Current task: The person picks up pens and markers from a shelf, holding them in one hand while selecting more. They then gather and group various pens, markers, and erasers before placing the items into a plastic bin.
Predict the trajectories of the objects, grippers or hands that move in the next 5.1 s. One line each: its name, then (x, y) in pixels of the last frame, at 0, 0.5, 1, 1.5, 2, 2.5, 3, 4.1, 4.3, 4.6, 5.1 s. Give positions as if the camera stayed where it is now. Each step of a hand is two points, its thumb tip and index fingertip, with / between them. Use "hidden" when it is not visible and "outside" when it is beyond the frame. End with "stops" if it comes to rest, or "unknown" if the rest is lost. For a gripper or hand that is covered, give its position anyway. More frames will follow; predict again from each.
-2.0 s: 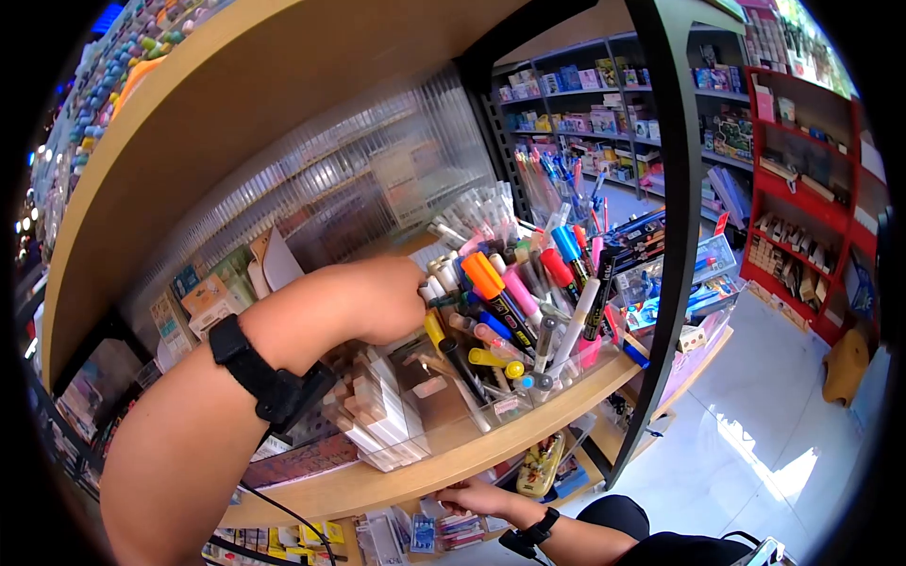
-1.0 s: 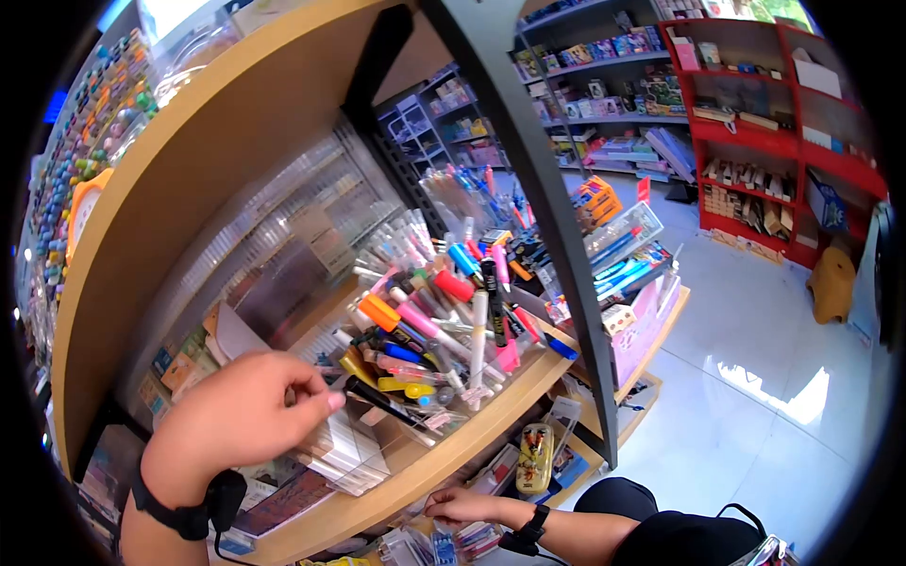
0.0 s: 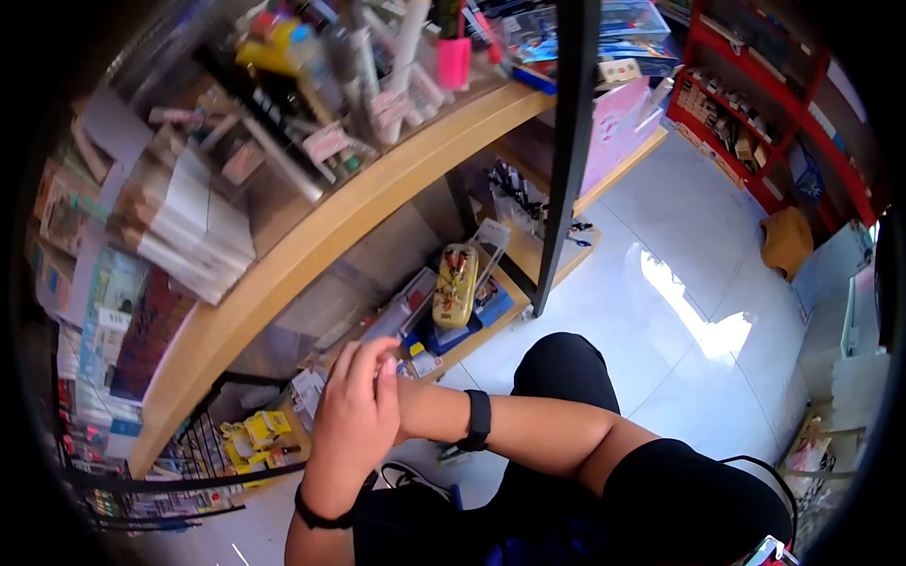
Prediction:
left hand: (403, 346)/(417, 326) (389, 405)/(407, 357) (349, 404)/(351, 368) (343, 399)/(355, 394) (342, 369)/(361, 368) (395, 388)/(386, 350) (372, 421)/(388, 375) (341, 430)/(370, 412) (338, 441)/(360, 408) (321, 419)/(326, 394) (289, 421)/(284, 425)
right hand: (376, 408)/(359, 389) (391, 394)/(377, 375) (374, 402)/(354, 386) (394, 444)/(384, 433) (368, 413)/(355, 402) (396, 403)/(398, 396) (377, 445)/(384, 416) (375, 437)/(380, 426) (366, 446)/(366, 429) (341, 438)/(343, 423) (374, 380)/(369, 364)

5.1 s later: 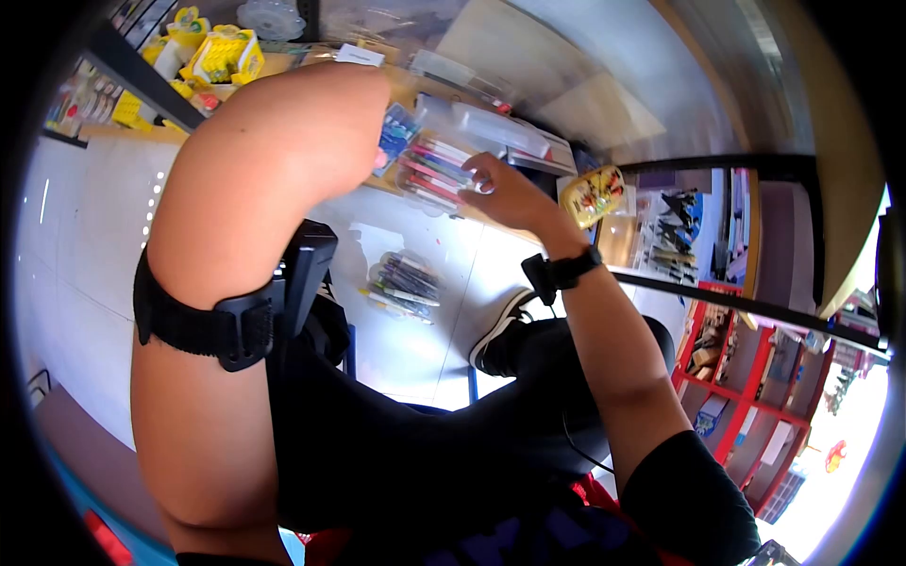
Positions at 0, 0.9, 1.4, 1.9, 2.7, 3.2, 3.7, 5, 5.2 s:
bundle of pink and white pens: (436, 173) hidden hidden hidden (540, 202) (506, 220) (486, 211) (411, 75) (391, 80)
left hand: (369, 138)/(346, 133) (351, 123)/(344, 102) (364, 124)/(360, 110) (371, 116)/(363, 106) (688, 206)/(639, 164) (656, 248)/(633, 232) (603, 262)/(596, 249) (518, 92)/(484, 63) (386, 85)/(373, 51)
right hand: (463, 190)/(468, 166) (433, 193)/(435, 160) (432, 189)/(433, 172) (429, 178)/(433, 171) (592, 226)/(567, 182) (605, 261)/(653, 177) (713, 240)/(688, 152) (543, 156)/(535, 145) (458, 180)/(457, 147)

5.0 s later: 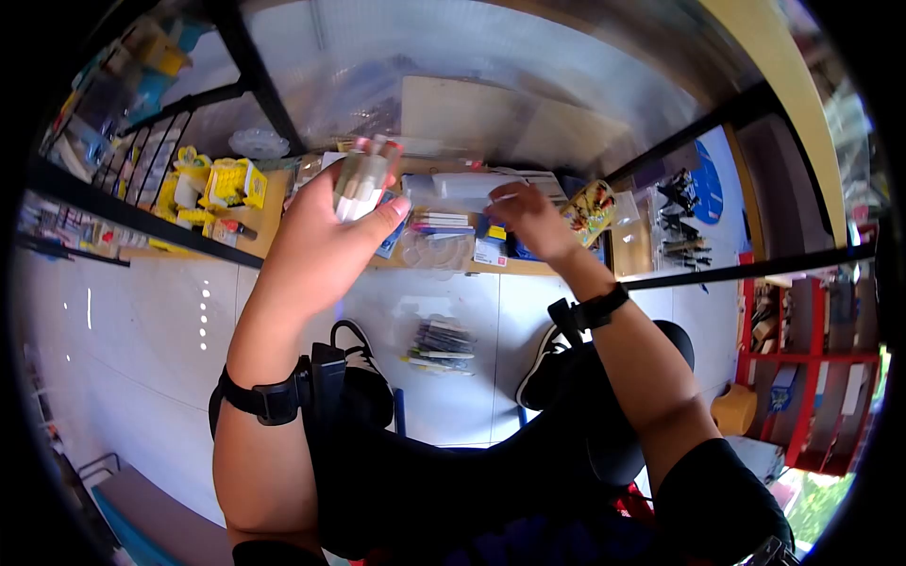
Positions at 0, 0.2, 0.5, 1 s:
bundle of pink and white pens: (365, 181) (336, 188) (315, 211) (328, 217)
left hand: (398, 195)/(379, 177) (329, 213)/(316, 187) (293, 238)/(287, 218) (300, 249)/(302, 228)
right hand: (496, 208)/(492, 199) (448, 246)/(440, 217) (442, 241)/(432, 215) (440, 235)/(433, 216)

